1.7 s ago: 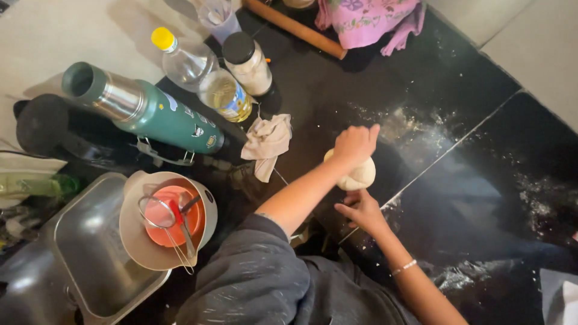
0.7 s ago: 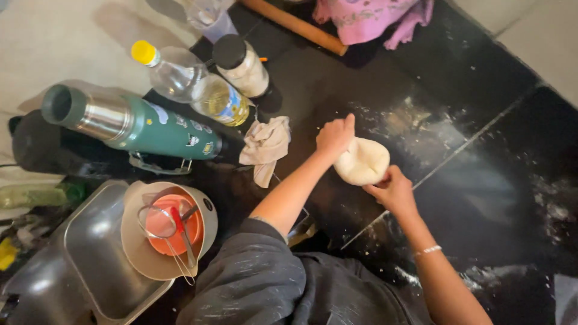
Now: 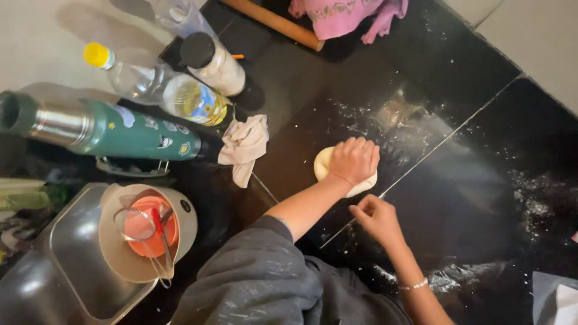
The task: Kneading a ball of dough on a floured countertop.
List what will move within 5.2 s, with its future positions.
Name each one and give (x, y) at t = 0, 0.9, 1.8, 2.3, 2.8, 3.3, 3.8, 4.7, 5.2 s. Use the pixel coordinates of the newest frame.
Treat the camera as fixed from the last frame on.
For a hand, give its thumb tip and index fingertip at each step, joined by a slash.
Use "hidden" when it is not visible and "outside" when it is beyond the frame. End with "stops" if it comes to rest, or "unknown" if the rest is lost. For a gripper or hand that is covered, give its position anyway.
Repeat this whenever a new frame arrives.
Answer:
ball of pale dough: (344, 172) (356, 171) (360, 181) (353, 175) (334, 175) (338, 180) (342, 185) (347, 180) (349, 178)
left hand: (378, 146)/(367, 152) (362, 141)/(356, 149) (366, 156)/(365, 160) (351, 156)/(352, 134) (337, 134)/(323, 144) (338, 182)/(340, 164) (345, 161)/(346, 142) (344, 194)/(349, 175) (355, 156)/(356, 136)
right hand: (353, 211)/(360, 213) (370, 190)/(383, 180) (370, 151)/(367, 167) (364, 147)/(364, 162) (353, 162)/(355, 167) (341, 186)/(338, 173) (353, 167)/(353, 158) (345, 198)/(346, 180) (363, 160)/(363, 156)

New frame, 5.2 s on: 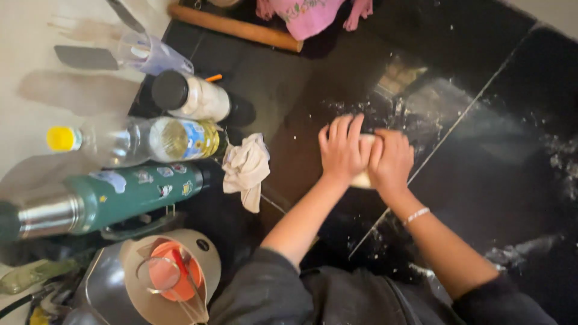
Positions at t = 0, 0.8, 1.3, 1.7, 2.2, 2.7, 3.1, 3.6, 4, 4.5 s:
ball of pale dough: (363, 162) (364, 174) (370, 169) (362, 146) (368, 184) (368, 175) (360, 145) (362, 156) (364, 166) (358, 152)
left hand: (365, 138)/(363, 114) (363, 131)/(361, 143) (368, 144)/(364, 118) (357, 80)/(376, 90) (371, 147)/(362, 156) (366, 157)/(371, 130) (349, 86)/(353, 90) (367, 170)/(362, 147) (374, 147)/(375, 117) (346, 120)/(356, 119)
right hand: (375, 139)/(374, 134) (363, 139)/(356, 137) (382, 144)/(377, 137) (392, 125)/(387, 128) (373, 152)/(368, 152) (373, 158)/(372, 143) (391, 134)/(391, 135) (367, 185)/(364, 166) (373, 153)/(378, 134) (384, 159)/(383, 163)

